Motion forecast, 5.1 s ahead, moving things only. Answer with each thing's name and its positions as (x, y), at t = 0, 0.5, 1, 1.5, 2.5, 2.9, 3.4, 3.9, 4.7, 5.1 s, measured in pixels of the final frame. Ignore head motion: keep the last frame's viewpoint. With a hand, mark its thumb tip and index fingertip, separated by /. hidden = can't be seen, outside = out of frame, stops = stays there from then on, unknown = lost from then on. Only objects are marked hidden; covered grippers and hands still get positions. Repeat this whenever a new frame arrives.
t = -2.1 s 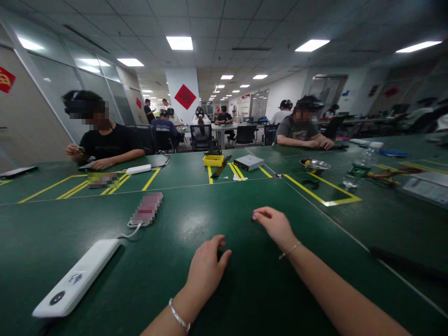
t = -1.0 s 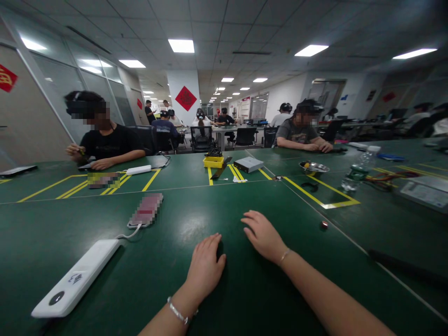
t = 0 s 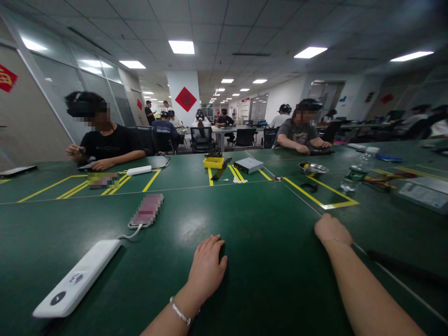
small orange plastic cap: (322, 224) (322, 224) (322, 224) (322, 224) hidden hidden (233, 237) (234, 238) (233, 235) (228, 237)
left hand: (223, 257)/(224, 242) (223, 257)/(225, 242) (227, 255)/(228, 252) (223, 251)/(222, 254) (217, 249)/(215, 254) (221, 246)/(218, 251) (220, 243)/(225, 241) (222, 245)/(226, 242) (224, 246)/(224, 239) (222, 245)/(223, 243)
right hand: (324, 221)/(322, 220) (307, 215)/(305, 218) (229, 245)/(233, 251) (263, 221)/(267, 225) (243, 226)/(244, 228) (234, 235)/(233, 235) (235, 235)/(235, 232) (236, 236)/(237, 235) (234, 235)/(232, 233) (229, 237)/(225, 239)

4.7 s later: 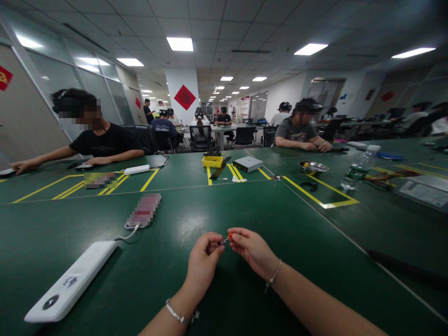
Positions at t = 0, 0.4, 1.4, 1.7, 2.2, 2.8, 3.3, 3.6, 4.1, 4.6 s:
small dark red and silver connector: (224, 241) (221, 242) (318, 218) (324, 220) (324, 224) hidden hidden hidden hidden hidden
small orange plastic cap: (230, 237) (225, 239) (312, 220) (325, 218) (324, 222) stops
left hand: (222, 246)/(222, 240) (220, 246)/(221, 244) (211, 245)/(209, 234) (211, 248)/(211, 237) (215, 253)/(216, 235) (217, 254)/(218, 237) (217, 255)/(219, 238) (217, 255)/(219, 238) (217, 255)/(219, 238) (224, 253)/(227, 241)
right hand: (232, 236)/(230, 233) (226, 238)/(223, 240) (318, 214)/(315, 216) (327, 220)/(323, 222) (241, 236)/(236, 224) (311, 214)/(322, 212) (322, 221)/(321, 220) (321, 218)/(323, 217) (307, 214)/(306, 214) (220, 246)/(223, 246)

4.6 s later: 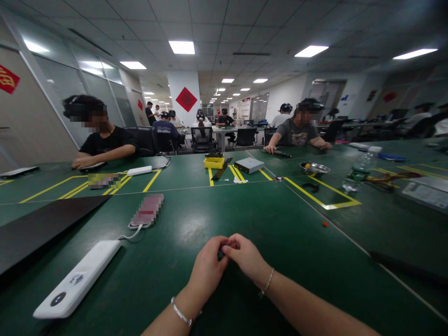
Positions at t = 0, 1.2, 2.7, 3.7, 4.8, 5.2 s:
small dark red and silver connector: hidden (217, 242) (222, 243) (220, 241) (322, 220) (323, 222)
small orange plastic cap: (325, 224) (247, 226) (230, 240) (225, 236) hidden hidden
left hand: (226, 253)/(229, 241) (221, 244)/(220, 236) (223, 247)/(225, 241) (220, 245)/(223, 242) (216, 245)/(216, 238) (217, 245)/(217, 239)
right hand: (223, 246)/(225, 246) (248, 222)/(248, 222) (230, 241)/(232, 238) (232, 237)/(224, 237) (324, 219)/(321, 221) (311, 211)/(310, 210)

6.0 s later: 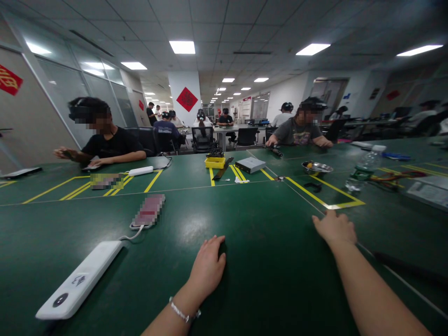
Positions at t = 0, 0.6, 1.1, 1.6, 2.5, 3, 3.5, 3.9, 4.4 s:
small orange plastic cap: (326, 221) (326, 221) (326, 221) (326, 221) (249, 230) (233, 240) (232, 240) (227, 243) (225, 242)
left hand: (222, 255)/(225, 238) (224, 255)/(227, 239) (229, 257)/(226, 238) (219, 242)/(220, 235) (222, 244)/(222, 240) (225, 244)/(226, 241) (223, 250)/(223, 245) stops
right hand: (312, 214)/(324, 212) (326, 220)/(323, 219) (241, 236)/(237, 235) (281, 216)/(280, 208) (251, 224)/(251, 226) (235, 235)/(235, 235) (232, 237)/(232, 238) (227, 242)/(228, 244) (228, 241)/(221, 243)

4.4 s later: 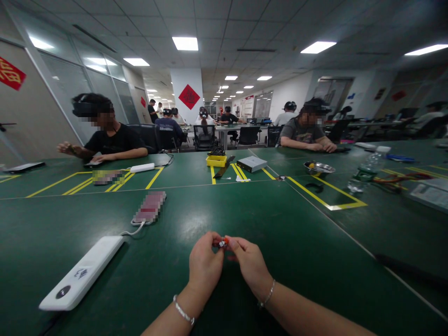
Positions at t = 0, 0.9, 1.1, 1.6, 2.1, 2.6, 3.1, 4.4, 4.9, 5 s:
small dark red and silver connector: (222, 244) (289, 211) (317, 218) (329, 223) (331, 226) hidden hidden (223, 242) stops
small orange plastic cap: (226, 240) hidden hidden hidden (329, 223) (329, 223) (329, 223) (329, 223) (303, 228) (297, 229)
left hand: (221, 245)/(222, 243) (219, 245)/(217, 232) (218, 242)/(214, 230) (218, 242)/(215, 232) (222, 247)/(225, 233) (225, 252)/(227, 238) (224, 252)/(227, 241) (224, 244)/(224, 240) stops
right hand: (229, 239)/(222, 241) (291, 209)/(287, 208) (320, 215)/(316, 215) (334, 222)/(330, 221) (238, 239)/(232, 227) (307, 212)/(317, 209) (324, 220)/(325, 221) (273, 218)/(271, 211) (318, 223)/(312, 220) (307, 219)/(301, 219)

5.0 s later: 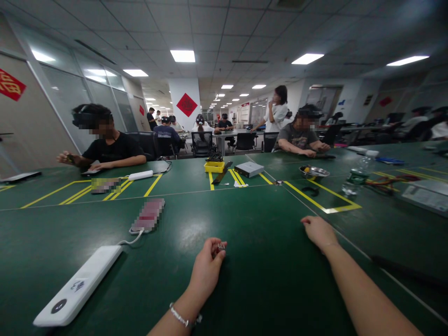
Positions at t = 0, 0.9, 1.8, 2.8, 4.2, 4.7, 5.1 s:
small dark red and silver connector: (221, 247) (225, 249) (224, 244) (225, 249) hidden (319, 227) (319, 227)
small orange plastic cap: (293, 233) (231, 248) (232, 246) (228, 245) hidden (319, 224) (319, 224)
left hand: (222, 251)/(221, 244) (223, 245)/(226, 260) (223, 245)/(225, 247) (224, 251)/(224, 250) (220, 244)/(222, 250) (224, 249)/(222, 236) (228, 253)/(227, 242)
right hand: (304, 223)/(299, 222) (232, 245)/(231, 248) (231, 240)/(233, 246) (228, 243)/(226, 245) unknown

